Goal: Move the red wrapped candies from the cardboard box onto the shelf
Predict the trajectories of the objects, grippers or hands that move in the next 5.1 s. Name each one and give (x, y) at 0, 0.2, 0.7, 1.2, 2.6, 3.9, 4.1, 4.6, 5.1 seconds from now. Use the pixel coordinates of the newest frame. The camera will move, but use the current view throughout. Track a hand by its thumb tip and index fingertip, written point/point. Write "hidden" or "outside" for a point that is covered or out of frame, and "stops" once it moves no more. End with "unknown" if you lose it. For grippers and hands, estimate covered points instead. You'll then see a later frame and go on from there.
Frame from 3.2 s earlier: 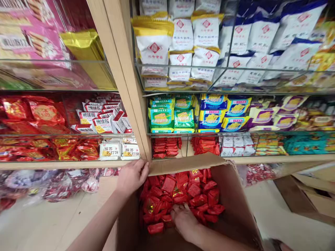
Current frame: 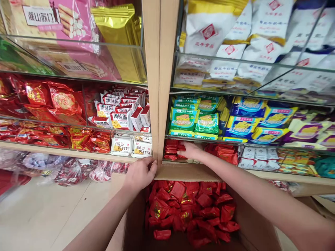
red wrapped candy: hidden hidden hidden hidden (210, 222) (206, 166) (183, 148) hidden hidden
left hand: (155, 162)/(153, 168) (156, 161)/(153, 167) (159, 162)/(156, 168) (161, 171)/(165, 164) (200, 204)/(210, 220) (165, 172)/(164, 167) (158, 162)/(155, 166) (154, 163)/(153, 169) (153, 163)/(152, 169)

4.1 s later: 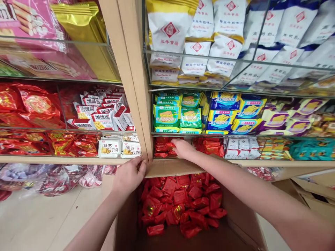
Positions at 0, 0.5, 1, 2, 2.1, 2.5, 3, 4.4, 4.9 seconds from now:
red wrapped candy: hidden hidden hidden hidden hidden (191, 200) (194, 210) hidden hidden
left hand: (145, 161)/(143, 165) (141, 162)/(140, 169) (140, 163)/(140, 169) (140, 161)/(140, 164) (142, 164)/(143, 160) (186, 193)/(186, 197) (181, 198)/(180, 209) (144, 162)/(142, 167) (144, 162)/(143, 167)

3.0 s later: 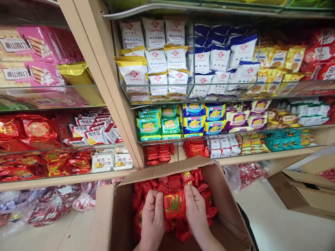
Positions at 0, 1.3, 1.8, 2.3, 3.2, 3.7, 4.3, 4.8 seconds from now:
red wrapped candy: hidden hidden hidden hidden hidden (170, 206) (174, 213) (175, 206)
left hand: (162, 195)/(163, 205) (133, 170)/(133, 176) (134, 170)/(133, 176) (133, 170)/(133, 175) (134, 173)/(136, 171) (161, 194)/(165, 198) (166, 201)/(165, 211) (165, 193)/(166, 202)

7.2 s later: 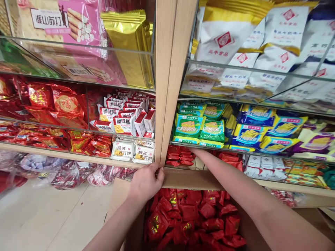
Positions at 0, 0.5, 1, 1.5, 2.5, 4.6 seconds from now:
red wrapped candy: hidden hidden hidden outside (216, 238) hidden
left hand: (161, 169)/(161, 172) (162, 169)/(159, 173) (165, 178)/(168, 171) (212, 222)/(207, 228) (211, 224)/(215, 223) (154, 169)/(153, 175)

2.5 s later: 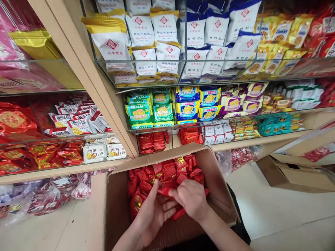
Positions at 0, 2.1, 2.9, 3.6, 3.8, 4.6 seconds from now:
left hand: (161, 183)/(168, 183) (120, 161)/(122, 166) (119, 160)/(121, 165) (120, 160)/(121, 166) (120, 160)/(121, 166) (149, 189)/(151, 185)
right hand: (172, 191)/(180, 200) (147, 147)/(146, 140) (155, 218)/(149, 194) (159, 211)/(153, 200) unknown

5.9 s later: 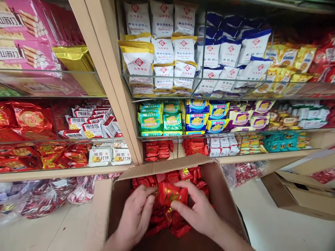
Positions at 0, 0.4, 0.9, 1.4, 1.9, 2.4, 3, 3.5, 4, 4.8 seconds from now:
red wrapped candy: (172, 195) (164, 150) hidden hidden hidden hidden hidden hidden hidden hidden
red wrapped candy: hidden hidden hidden hidden hidden hidden hidden (173, 206) (169, 215) (169, 149)
left hand: (150, 195)/(155, 193) (134, 166)/(132, 173) (133, 169)/(132, 176) (133, 170)/(132, 176) (131, 169)/(130, 175) (134, 169)/(132, 175) (134, 170)/(135, 169) (170, 199)/(173, 201) (165, 196)/(164, 205) (136, 163)/(136, 166)
right hand: (176, 202)/(174, 185) (170, 153)/(168, 147) unknown

